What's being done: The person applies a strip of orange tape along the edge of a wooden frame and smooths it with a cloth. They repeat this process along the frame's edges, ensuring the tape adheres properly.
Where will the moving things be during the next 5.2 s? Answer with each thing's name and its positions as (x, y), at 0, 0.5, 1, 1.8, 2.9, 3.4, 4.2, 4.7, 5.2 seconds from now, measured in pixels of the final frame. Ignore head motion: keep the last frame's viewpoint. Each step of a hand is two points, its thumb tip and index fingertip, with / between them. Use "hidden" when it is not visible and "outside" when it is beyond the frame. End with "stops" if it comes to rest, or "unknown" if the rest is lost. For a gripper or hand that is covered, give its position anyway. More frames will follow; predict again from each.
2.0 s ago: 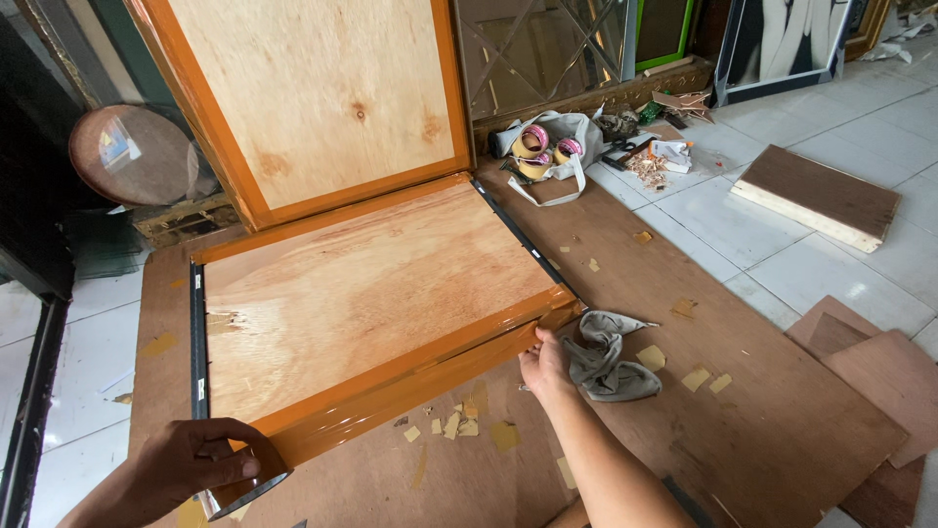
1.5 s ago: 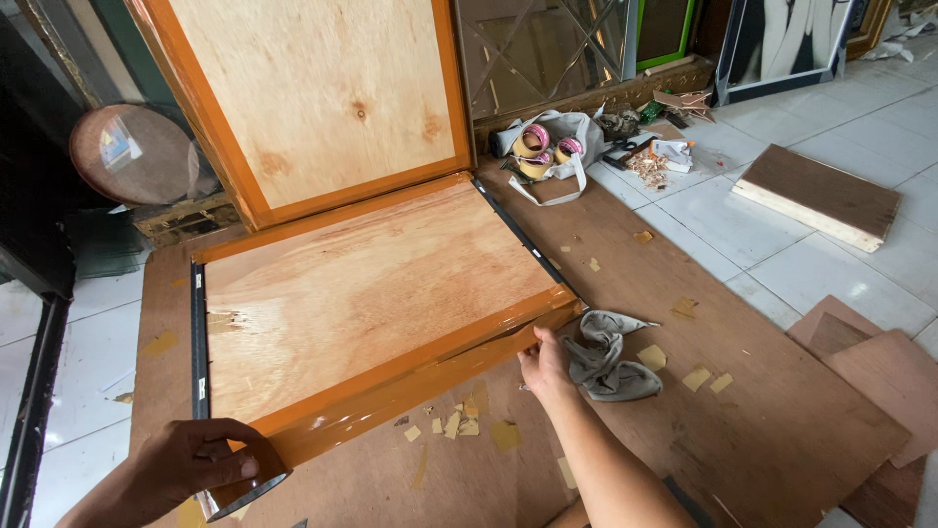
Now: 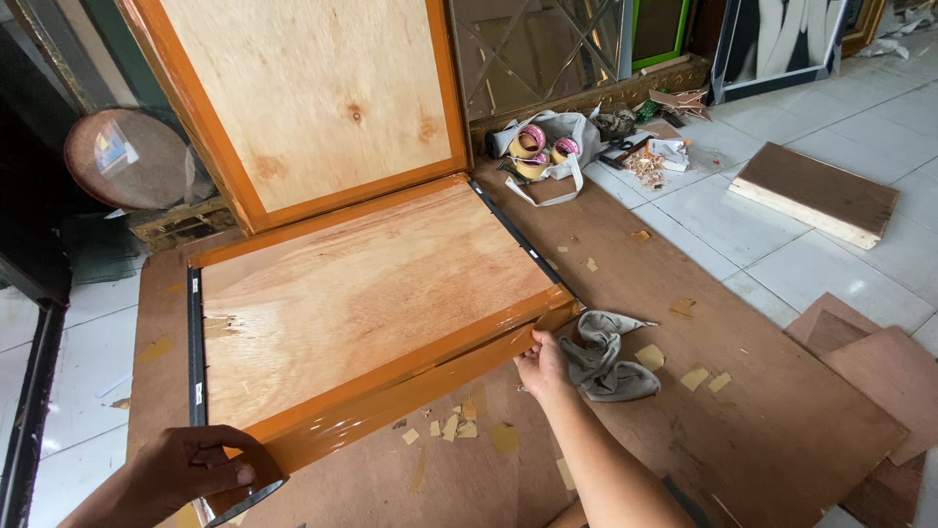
roll of orange-brown tape: (237, 484) (239, 483) (235, 486) (233, 487) (236, 495) (237, 495) (239, 501) (241, 499) (262, 480)
grey cloth rag: (608, 359) (608, 359) (608, 359) (608, 359) (597, 373) (586, 381) (586, 381) (586, 381) (563, 401)
left hand: (253, 470)/(261, 455) (250, 469)/(258, 456) (246, 471)/(256, 459) (245, 467)/(254, 456) (259, 480)/(246, 473) (243, 493)/(251, 476) (241, 510)/(251, 486) (265, 482)/(256, 476) (288, 460)/(271, 434)
right hand: (531, 332)/(537, 339) (530, 333)/(533, 320) (535, 328)/(537, 334) (537, 327)/(540, 337) (584, 362)/(577, 355) (539, 320)/(506, 328) (538, 324)/(524, 327) (559, 320)/(548, 306) (543, 354)/(563, 372)

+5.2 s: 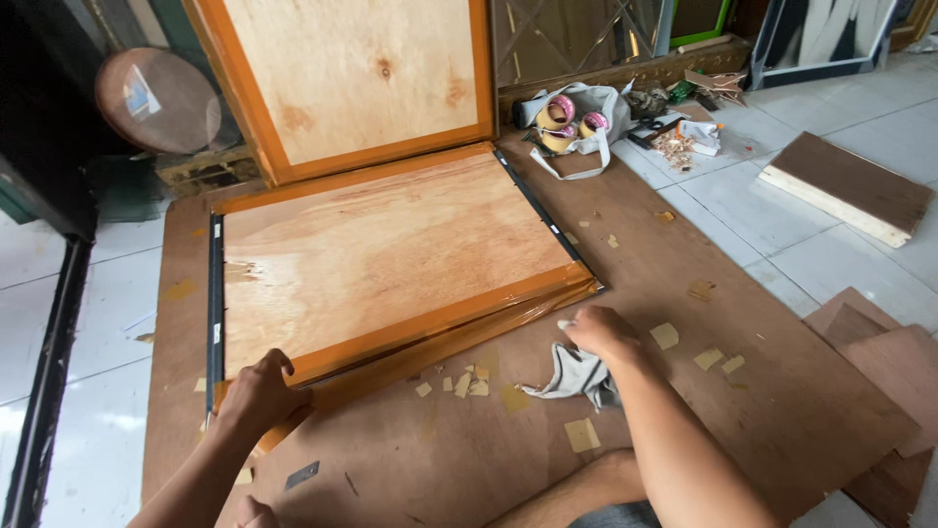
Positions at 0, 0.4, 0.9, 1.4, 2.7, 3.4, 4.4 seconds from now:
roll of orange-brown tape: (278, 418) (277, 419) (282, 418) (281, 422) (300, 428) (308, 412) (301, 433)
grey cloth rag: (577, 368) (563, 362) (518, 339) (539, 349) (546, 358) (587, 335) (512, 385)
left hand: (304, 402)/(288, 377) (322, 386)/(285, 369) (312, 382)/(296, 365) (322, 384)/(307, 367) (340, 398)/(333, 370) (344, 405)/(331, 370) (339, 444)/(349, 386)
right hand: (561, 321)/(579, 341) (557, 316)/(562, 308) (461, 354)/(456, 346) (488, 337)/(481, 340) (545, 335)/(545, 336) (602, 297)/(607, 279) (518, 342)/(517, 324)

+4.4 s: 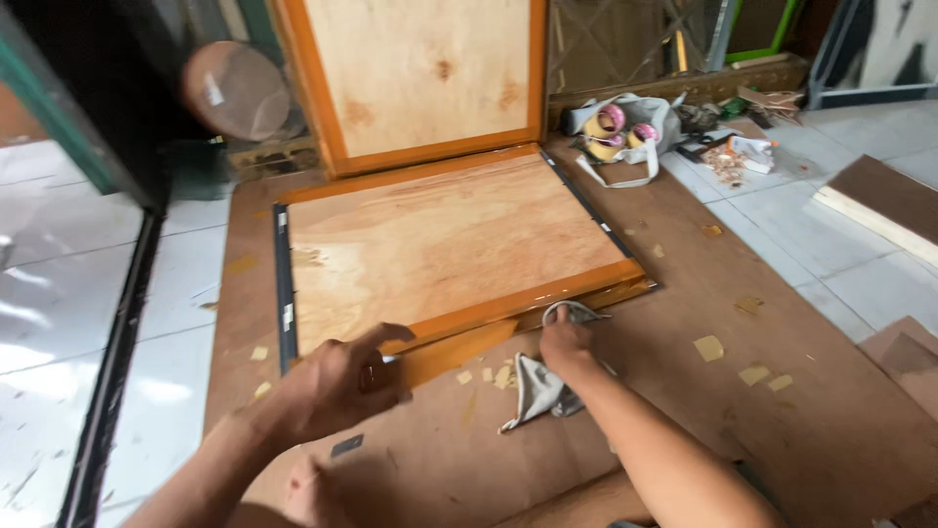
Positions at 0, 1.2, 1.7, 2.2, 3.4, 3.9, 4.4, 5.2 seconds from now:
roll of orange-brown tape: (366, 381) (232, 415) (236, 410) (228, 422) (232, 401) (247, 400) (245, 403) (192, 429)
grey cloth rag: (547, 375) (551, 380) (554, 381) (550, 382) (552, 381) (551, 383) (421, 390) (581, 376)
left hand: (399, 394)/(410, 345) (260, 398)/(248, 378) (257, 392)/(247, 393) (250, 423)/(260, 382) (261, 384)/(242, 370) (270, 372)/(280, 363) (271, 389)/(269, 381) (232, 424)/(260, 375)
right hand: (554, 335)/(554, 318) (551, 355)/(555, 318) (558, 348)/(554, 322) (553, 342)/(551, 323) (555, 347)/(553, 318) (551, 349)/(548, 327) (369, 398)/(350, 386) (560, 333)/(550, 320)

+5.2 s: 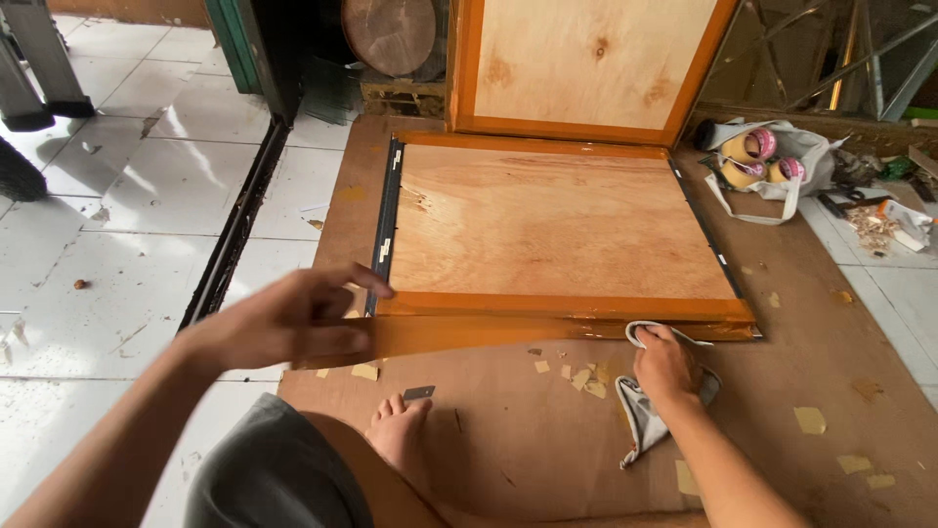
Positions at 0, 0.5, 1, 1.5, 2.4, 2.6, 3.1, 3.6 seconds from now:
left hand: (359, 341)/(387, 303) (336, 334)/(332, 303) (343, 324)/(333, 301) (336, 324)/(344, 302) (339, 316)/(334, 324) (351, 316)/(336, 312) (340, 305)/(341, 314) (342, 306)/(342, 314)

